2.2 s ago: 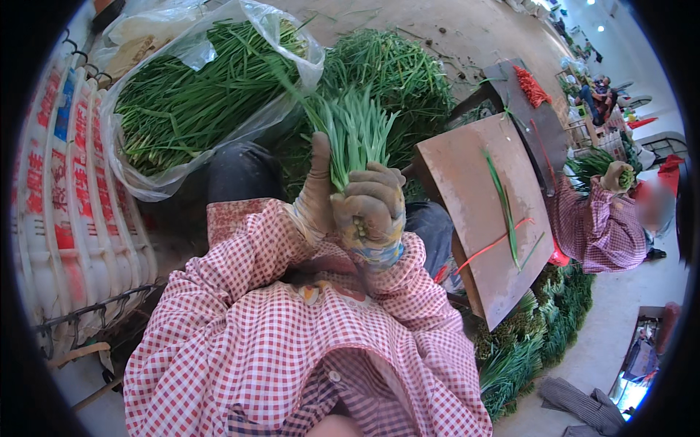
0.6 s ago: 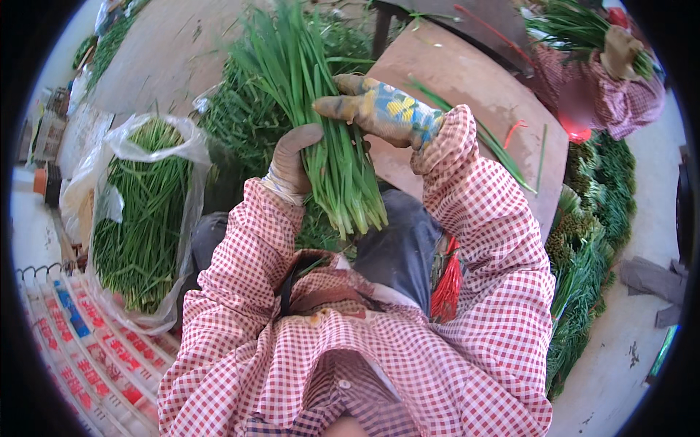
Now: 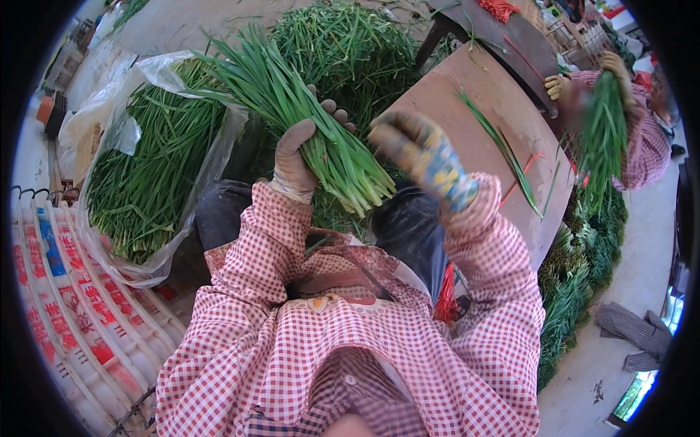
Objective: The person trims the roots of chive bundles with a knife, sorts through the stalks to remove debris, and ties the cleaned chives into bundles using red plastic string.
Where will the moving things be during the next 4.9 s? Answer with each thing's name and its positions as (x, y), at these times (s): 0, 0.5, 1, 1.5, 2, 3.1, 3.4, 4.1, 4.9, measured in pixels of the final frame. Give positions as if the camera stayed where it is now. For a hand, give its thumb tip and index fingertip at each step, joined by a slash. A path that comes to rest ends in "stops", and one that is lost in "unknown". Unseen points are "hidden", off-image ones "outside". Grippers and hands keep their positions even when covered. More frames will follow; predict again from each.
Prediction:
bunch of green chives: (306, 122) (266, 120) (191, 103) (223, 113) (230, 115) (179, 93) (195, 92) (189, 87) (506, 128)
left hand: (309, 121)/(316, 91) (279, 118)/(287, 101) (225, 96)/(232, 83) (259, 119)/(270, 106) (261, 117)/(271, 104) (187, 78)/(202, 68) (206, 80)/(218, 71) (157, 75)/(172, 55) (471, 82)/(481, 78)
right hand: (371, 141)/(370, 122) (347, 151)/(341, 148) (354, 185)/(354, 169) (303, 154)/(308, 144) (298, 147)/(304, 133) (319, 193)/(319, 180) (336, 149)/(343, 137) (352, 210)/(348, 180) (535, 205)/(545, 178)

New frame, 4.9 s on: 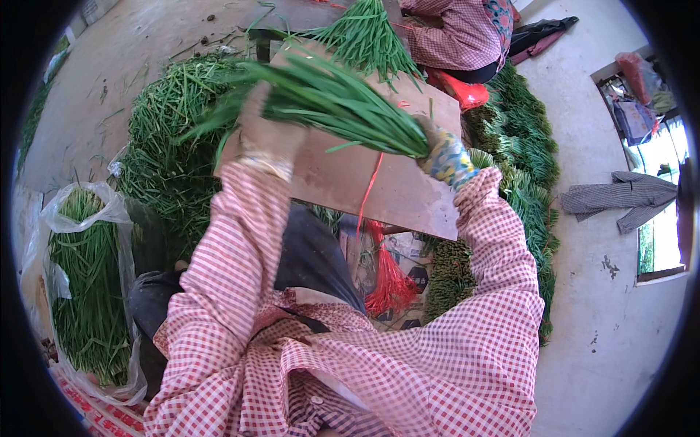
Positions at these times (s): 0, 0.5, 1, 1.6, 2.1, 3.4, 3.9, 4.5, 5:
bunch of green chives: (334, 104) (354, 125) (351, 118) stops
bunch of green chives: hidden hidden hidden hidden (100, 240) (93, 241) (87, 241) (99, 279) (120, 222)
clear plastic bag of chives: (90, 284) (90, 284) (90, 284) (97, 284) (107, 285) (93, 283) stops
left hand: (265, 88)/(279, 76) (201, 182)/(199, 175) (179, 261)/(163, 234) (125, 247)/(88, 225) (104, 258)/(81, 237) (107, 270)/(82, 244) (110, 247)/(81, 223) (111, 243)/(107, 222) (121, 274)/(116, 241)
right hand: (415, 155)/(410, 124) (406, 170)/(418, 131) (306, 113)/(299, 77) (125, 173)/(121, 150) (156, 203)/(147, 204) (101, 178)/(86, 191) (80, 224)/(81, 198) (103, 292)/(94, 283) (140, 114)/(150, 95)

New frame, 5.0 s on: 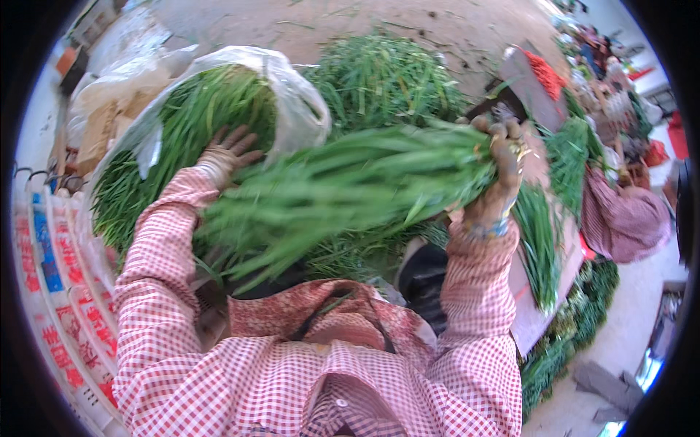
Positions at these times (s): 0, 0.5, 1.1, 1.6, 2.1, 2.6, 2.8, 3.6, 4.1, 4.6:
bunch of green chives: (355, 186) (449, 188) (420, 214) (554, 164) (532, 175) (557, 146) (563, 159) (437, 262) (338, 266) (332, 310)
left hand: (239, 186)/(260, 153) (378, 206)/(436, 226) (402, 228)/(441, 189) (521, 168)/(532, 170) (467, 242)/(478, 167) (346, 264)/(344, 220) (379, 294)/(387, 255) (412, 184)/(468, 202) (324, 339)/(342, 302) (326, 369)/(337, 337)
right hand: (500, 143)/(505, 126) (476, 193)/(491, 176) (500, 198)/(492, 156) (531, 169)/(520, 158) (572, 143)/(573, 122) (580, 119)/(583, 95) (562, 144)/(567, 125) (434, 228)/(448, 203) (421, 286)/(368, 250) (382, 219)/(370, 217)

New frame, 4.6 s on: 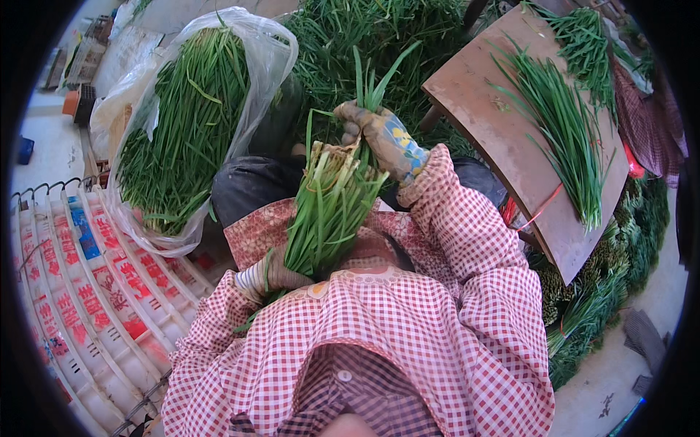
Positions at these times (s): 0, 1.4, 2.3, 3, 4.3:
bunch of green chives: (326, 219) (329, 213) (337, 225) (347, 219) (326, 222)
left hand: (324, 285)/(336, 249) (333, 273)/(322, 233) (340, 273)/(326, 244) (339, 272)/(331, 236) (345, 276)/(326, 238)
right hand: (346, 107)/(338, 111) (355, 100)/(354, 97) (322, 162)/(310, 155) (333, 136)/(328, 154) (345, 176)/(330, 162)

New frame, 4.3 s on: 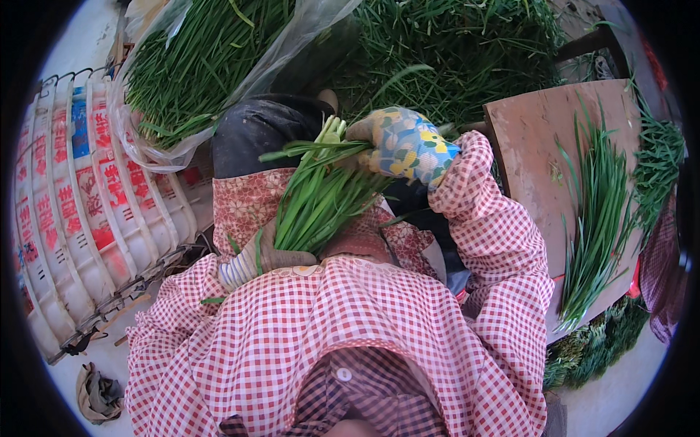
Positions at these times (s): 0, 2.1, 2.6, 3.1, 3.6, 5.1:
bunch of green chives: (319, 197) (296, 179) (310, 179) (306, 181) (317, 186) (316, 182)
left hand: (315, 262)/(314, 211) (278, 224)/(295, 198) (292, 232)/(293, 192) (281, 226)/(294, 181) (293, 232)/(303, 186) (279, 217)/(300, 183)
right hand: (357, 161)/(348, 137) (366, 179)/(362, 161) (344, 158)/(355, 119) (366, 161)/(374, 134) (340, 152)/(346, 115) (432, 51)/(437, 21)

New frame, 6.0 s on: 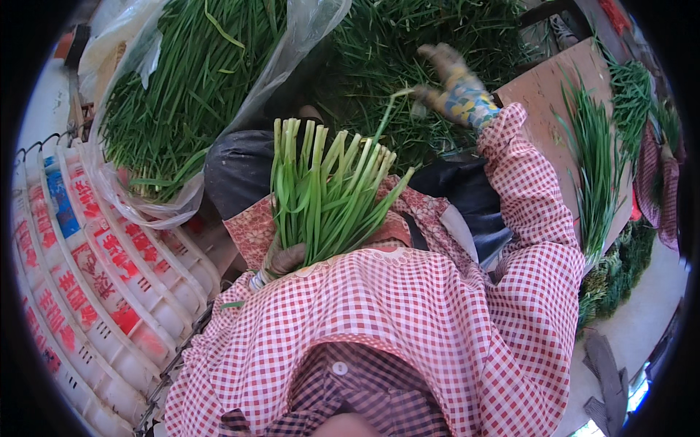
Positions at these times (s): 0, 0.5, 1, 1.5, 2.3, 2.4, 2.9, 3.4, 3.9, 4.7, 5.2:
bunch of green chives: (326, 197) (321, 201) (316, 194) (321, 200) hidden hidden hidden (305, 200) (370, 215) (423, 88) (418, 169)
left hand: (306, 249)/(307, 212) (304, 252)/(296, 219) (300, 248)/(294, 220) (316, 250)/(304, 214) unknown
right hand: (421, 74)/(417, 52) (371, 93)/(365, 97) (365, 155)/(355, 144) (364, 178)/(357, 151) (401, 115)/(402, 104) (396, 120)/(389, 98) (369, 105)/(362, 90) (397, 200)/(334, 116) (412, 205)/(407, 98) (490, 20)/outside (415, 257)/(407, 272)

